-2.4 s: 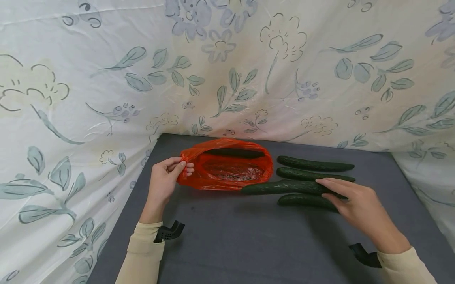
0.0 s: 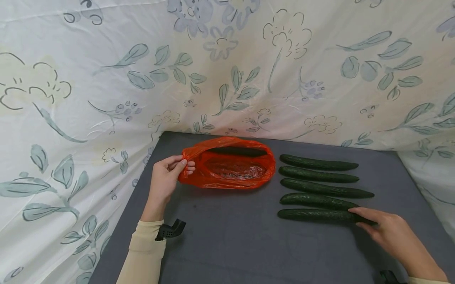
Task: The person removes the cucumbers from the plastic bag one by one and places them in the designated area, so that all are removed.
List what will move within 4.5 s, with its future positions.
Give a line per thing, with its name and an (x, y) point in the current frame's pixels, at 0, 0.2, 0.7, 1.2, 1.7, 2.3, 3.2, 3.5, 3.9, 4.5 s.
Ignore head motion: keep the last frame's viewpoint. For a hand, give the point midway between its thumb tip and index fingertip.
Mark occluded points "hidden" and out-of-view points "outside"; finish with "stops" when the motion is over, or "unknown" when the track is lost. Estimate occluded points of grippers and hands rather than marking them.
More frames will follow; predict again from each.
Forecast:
right hand: (357, 220) (356, 222) (356, 224) (359, 225) (354, 216) (341, 199) (312, 176) (301, 172) (286, 166) (269, 163)

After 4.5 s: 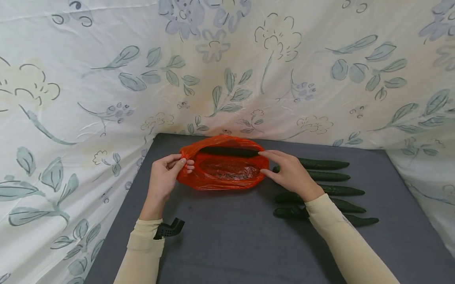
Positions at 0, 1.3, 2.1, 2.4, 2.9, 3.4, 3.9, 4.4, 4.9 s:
right hand: (262, 164) (240, 158) (237, 154) (237, 153) (241, 154) (244, 153) (242, 152) (238, 153) (237, 153)

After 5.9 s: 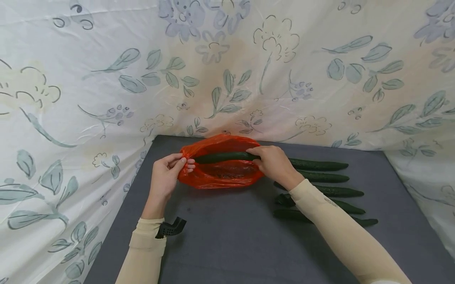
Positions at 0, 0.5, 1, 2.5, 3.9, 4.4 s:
dark green cucumber: (234, 156) (240, 156) (245, 160) (291, 190) (316, 221) (321, 228)
right hand: (251, 157) (258, 157) (265, 161) (316, 192) (347, 229) (350, 234)

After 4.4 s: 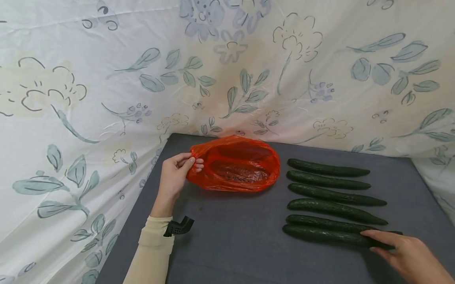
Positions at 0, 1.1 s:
right hand: (370, 245) (368, 254)

